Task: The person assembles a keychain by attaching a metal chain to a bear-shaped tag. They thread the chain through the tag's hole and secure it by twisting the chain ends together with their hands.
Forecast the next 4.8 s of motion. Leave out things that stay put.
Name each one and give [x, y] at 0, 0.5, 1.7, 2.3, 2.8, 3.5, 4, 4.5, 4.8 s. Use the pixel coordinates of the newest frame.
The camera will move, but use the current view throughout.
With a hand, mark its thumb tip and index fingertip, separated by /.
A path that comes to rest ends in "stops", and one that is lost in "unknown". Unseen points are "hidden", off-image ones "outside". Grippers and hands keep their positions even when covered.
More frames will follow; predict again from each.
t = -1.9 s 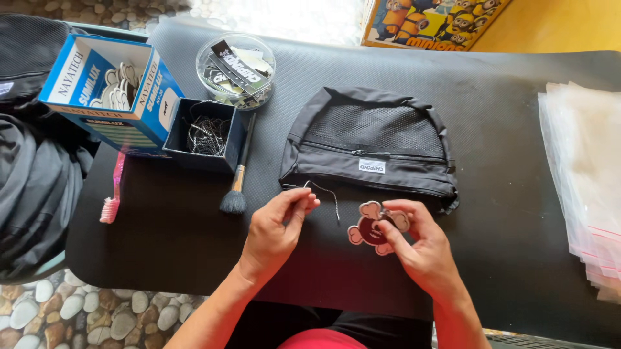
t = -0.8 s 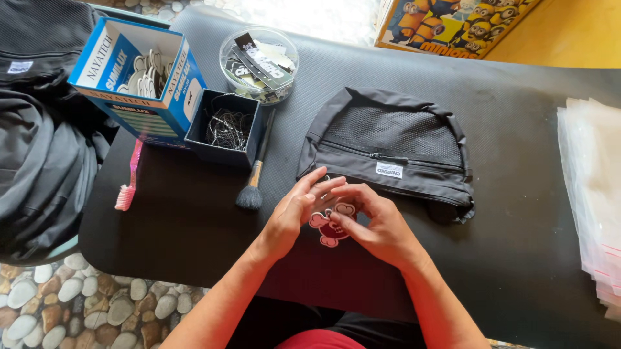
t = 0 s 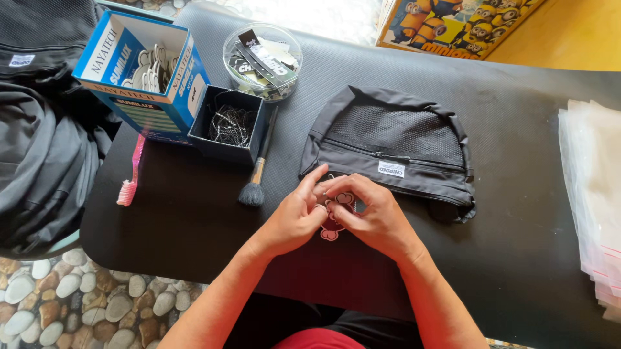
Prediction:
brown bear-shaped tag: [334, 214] [332, 211] [311, 183] [317, 179] [311, 196] [317, 198] stops
thin metal ball chain: [329, 198] [335, 180] [335, 172] [334, 167] [337, 179] [325, 174] stops
left hand: [319, 213]/[327, 164] [318, 208]/[331, 166] [298, 182]/[288, 137] [308, 182]/[302, 164] [302, 180]/[308, 168] [313, 182]/[314, 168] [314, 182]/[316, 168] [314, 180]/[309, 169] [317, 180]/[315, 176]
right hand: [327, 206]/[324, 196] [354, 181]/[348, 170] [335, 162]/[331, 156] [338, 164]/[334, 161] [340, 167]/[336, 157] [333, 175]/[336, 164] [328, 180]/[331, 165] stops

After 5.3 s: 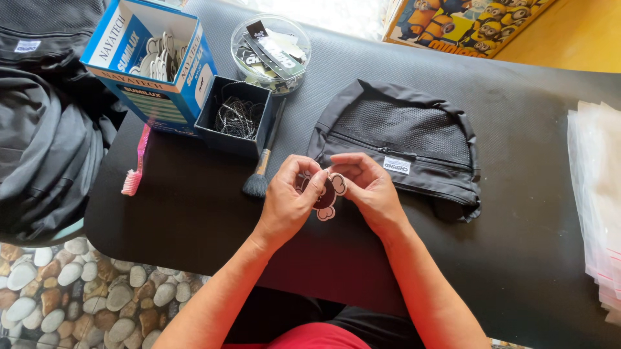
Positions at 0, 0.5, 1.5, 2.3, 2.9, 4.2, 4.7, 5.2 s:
brown bear-shaped tag: [320, 191] [322, 197] [328, 206] [322, 208] [321, 212] [331, 205] stops
thin metal ball chain: [325, 170] [341, 182] [340, 177] [337, 176] [336, 176] [345, 182] stops
left hand: [327, 175]/[323, 176] [324, 187]/[319, 190] [319, 197]/[316, 202] [316, 182]/[314, 184] [324, 181]/[322, 183] [345, 174]/[343, 175] [341, 171]/[338, 175] [340, 172]/[336, 173]
right hand: [332, 179]/[334, 158] [352, 197]/[361, 194] [359, 191]/[352, 183] [356, 184]/[355, 176] [348, 197]/[346, 185] [352, 189]/[354, 177] [348, 191]/[349, 181] [344, 192]/[344, 183]

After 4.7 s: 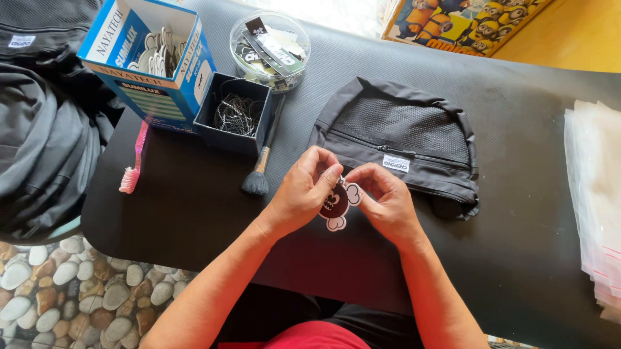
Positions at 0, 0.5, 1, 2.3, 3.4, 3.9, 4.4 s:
left hand: [341, 169]/[337, 173] [339, 170]/[335, 171] [339, 167]/[336, 167] [336, 175]/[334, 165] [332, 180]/[327, 164] [335, 183]/[329, 167] [335, 183]/[332, 172]
right hand: [347, 189]/[347, 179] [343, 190]/[343, 181] [344, 188]/[344, 179] [346, 179]/[343, 175] [341, 187]/[336, 173] [339, 183]/[336, 174] [340, 184]/[356, 174]

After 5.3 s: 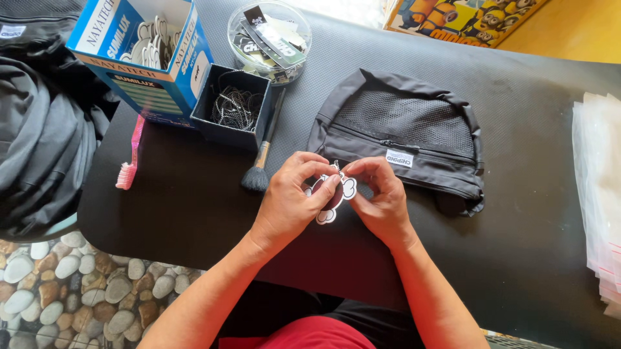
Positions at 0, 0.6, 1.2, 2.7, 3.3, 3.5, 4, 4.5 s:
brown bear-shaped tag: [329, 195] [333, 197] [335, 201] [323, 203] [329, 206] [331, 206] [330, 211] [333, 206]
thin metal ball chain: [337, 166] [336, 170] [338, 172] [335, 175] [336, 179] stops
left hand: [336, 180]/[337, 174] [335, 181]/[335, 184] [333, 180]/[327, 181] [329, 194]/[328, 179] [334, 202]/[332, 190] [335, 201]/[333, 187] [338, 195]/[330, 200] [345, 204]/[333, 185]
right hand: [341, 185]/[351, 172] [343, 186]/[346, 178] [358, 186]/[345, 173] [334, 191]/[332, 186] [345, 193]/[341, 187] [343, 193]/[342, 186] [339, 201]/[338, 195] [352, 193]/[353, 193]

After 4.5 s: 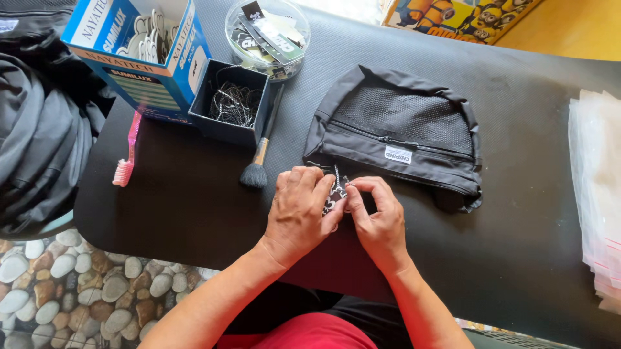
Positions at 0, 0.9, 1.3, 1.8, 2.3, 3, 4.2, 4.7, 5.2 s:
brown bear-shaped tag: [332, 203] [331, 138] [327, 136] [330, 138] [362, 134] [323, 138] [335, 143] [336, 141] [342, 142]
thin metal ball chain: [338, 178] [349, 152] [345, 152] [350, 152] hidden hidden [352, 156] stops
left hand: [345, 200]/[332, 181] [319, 134]/[317, 123] [339, 169]/[326, 167] [349, 165]/[333, 163] [341, 157]/[350, 141] [339, 158]/[356, 137] [349, 164]/[349, 160] [342, 166]/[346, 159] [341, 166]/[335, 127]
right hand: [351, 189]/[352, 189] [361, 150]/[354, 150] [357, 146]/[351, 145] [362, 141]/[357, 141] [359, 147]/[357, 147] [354, 147]/[350, 145] [358, 149]/[356, 143] [351, 163]/[345, 156] [356, 157]/[357, 154]

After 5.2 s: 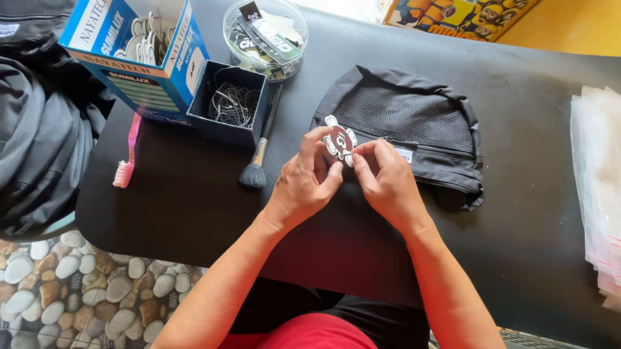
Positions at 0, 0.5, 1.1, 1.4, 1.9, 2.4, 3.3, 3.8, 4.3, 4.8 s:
brown bear-shaped tag: [340, 141] [350, 135] [363, 134] [359, 130] [340, 141] [341, 131] [361, 133] [364, 134] [346, 130] [346, 130]
thin metal ball chain: [349, 155] [353, 154] [351, 154] [367, 144] [373, 144] [365, 147] [356, 157] [360, 154] [354, 154] [348, 158]
left hand: [339, 165]/[333, 126] [346, 157]/[341, 156] [346, 160]/[339, 162] [355, 160]/[348, 159] [361, 161]/[357, 158] [369, 155]/[354, 161] [354, 156]/[340, 166] [356, 151]/[347, 155] [353, 157]/[344, 169] [346, 160]/[346, 162]
right hand: [354, 156]/[355, 152] [361, 155]/[357, 157] [368, 148]/[365, 148] [380, 141]/[377, 140] [387, 145]/[384, 144] [375, 153]/[374, 150] [356, 165]/[354, 163] [367, 161]/[360, 154] [362, 164]/[358, 150] [357, 167]/[353, 154]

